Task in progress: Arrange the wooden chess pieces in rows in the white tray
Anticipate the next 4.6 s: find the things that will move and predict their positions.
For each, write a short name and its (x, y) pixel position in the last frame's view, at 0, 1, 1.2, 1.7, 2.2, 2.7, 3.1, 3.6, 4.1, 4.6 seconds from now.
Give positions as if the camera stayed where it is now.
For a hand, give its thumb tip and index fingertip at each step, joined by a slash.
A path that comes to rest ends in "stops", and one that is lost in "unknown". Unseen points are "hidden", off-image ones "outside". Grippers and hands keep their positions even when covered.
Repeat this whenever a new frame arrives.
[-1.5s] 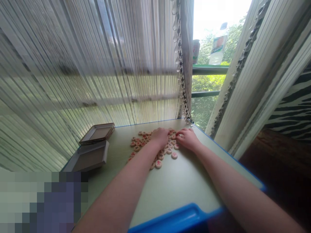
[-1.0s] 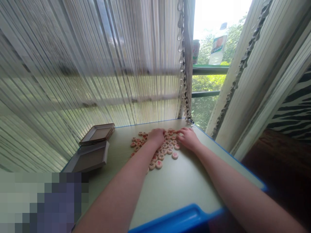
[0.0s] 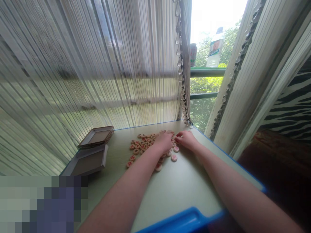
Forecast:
left hand: (171, 140)/(175, 137) (164, 139)/(167, 135) (164, 140)/(167, 137) (162, 137)/(164, 135) (164, 137)/(165, 136) (164, 137)/(165, 136) (165, 137)/(165, 136) (168, 135)/(168, 135) (168, 137)/(167, 136) (163, 134)/(164, 133)
right hand: (176, 137)/(176, 139) (172, 136)/(171, 134) (169, 136)/(169, 131) (171, 136)/(172, 136) (169, 139)/(171, 138) (170, 136)/(171, 140) (171, 137)/(171, 138) (168, 139)/(167, 137) (168, 141)/(167, 138) (169, 136)/(167, 136)

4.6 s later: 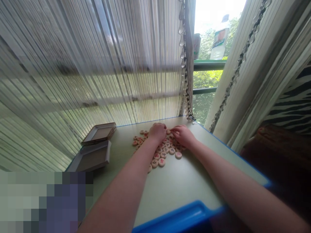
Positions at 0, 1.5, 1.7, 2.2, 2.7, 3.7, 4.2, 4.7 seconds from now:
right hand: (171, 132)/(169, 132) (172, 133)/(172, 133) (173, 131)/(172, 130) (174, 133)/(172, 132) (174, 133)/(173, 131) (174, 133)/(173, 130) (173, 134)/(172, 132) (179, 129)/(177, 129)

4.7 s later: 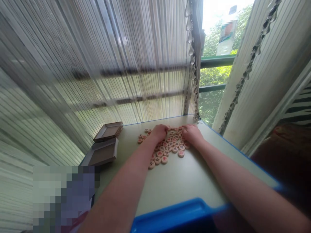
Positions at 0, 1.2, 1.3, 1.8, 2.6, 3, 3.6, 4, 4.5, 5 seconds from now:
left hand: (165, 132)/(168, 130) (155, 124)/(160, 120) (156, 128)/(159, 127) (156, 132)/(158, 128) (150, 130)/(153, 126) (153, 129)/(151, 130) (155, 129)/(152, 129) (154, 129)/(152, 130) (154, 134)/(152, 131) (153, 131)/(153, 130)
right hand: (183, 128)/(181, 128) (178, 129)/(177, 130) (179, 128)/(178, 129) (180, 128)/(179, 128) (181, 128)/(180, 128) (180, 128)/(179, 129) (180, 128)/(182, 124) (180, 128)/(182, 123) (181, 127)/(182, 122) (159, 131)/(157, 132)

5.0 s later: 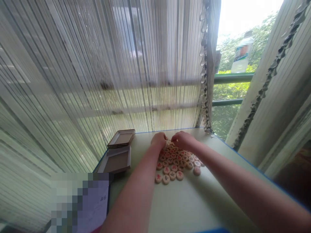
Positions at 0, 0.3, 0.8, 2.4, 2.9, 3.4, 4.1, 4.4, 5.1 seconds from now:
right hand: (174, 141)/(171, 141) (168, 145)/(166, 145) (171, 142)/(168, 142) (168, 144)/(169, 143) (173, 138)/(171, 136) (173, 141)/(172, 138) (178, 139)/(177, 137) (176, 138)/(177, 138) (184, 135)/(183, 134)

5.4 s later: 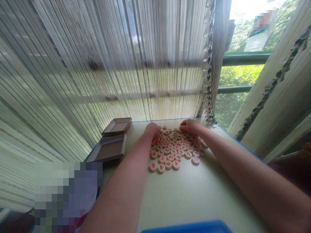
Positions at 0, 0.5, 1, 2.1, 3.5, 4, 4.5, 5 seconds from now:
white square tray: (109, 149) (109, 149) (109, 149) (109, 149) (109, 149) (109, 149) (113, 157) (112, 155)
left hand: (160, 128)/(159, 129) (164, 127)/(158, 129) (164, 127)/(158, 129) (163, 124)/(159, 128) (135, 106)/(141, 108) (88, 138)/(97, 136) (104, 150)/(106, 157) (96, 151)/(101, 151)
right hand: (180, 128)/(181, 128) (178, 129)/(176, 129) (183, 129)/(182, 128) (188, 122)/(187, 122) (179, 114)/(179, 116) (120, 140)/(121, 138) (119, 158)/(125, 150) (113, 157)/(120, 145)

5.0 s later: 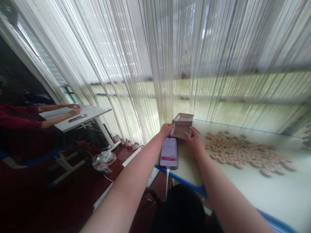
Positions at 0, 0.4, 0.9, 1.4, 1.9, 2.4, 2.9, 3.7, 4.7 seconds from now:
white square tray: (181, 131) (195, 129) (240, 183) (233, 167) (237, 169) stops
left hand: (174, 125)/(175, 126) (184, 126)/(184, 119) (223, 166)/(222, 160) (220, 141)/(218, 141) (220, 133)/(219, 133) (232, 140)/(226, 142) (229, 140)/(223, 144) (225, 144)/(225, 145) (223, 139)/(221, 141)
right hand: (186, 131)/(189, 126) (204, 137)/(205, 130) (257, 212)/(254, 196) (245, 182)/(244, 178) (249, 147)/(246, 146) (257, 158)/(251, 156) (252, 158)/(250, 157) (251, 158)/(247, 155) (253, 150)/(252, 151)

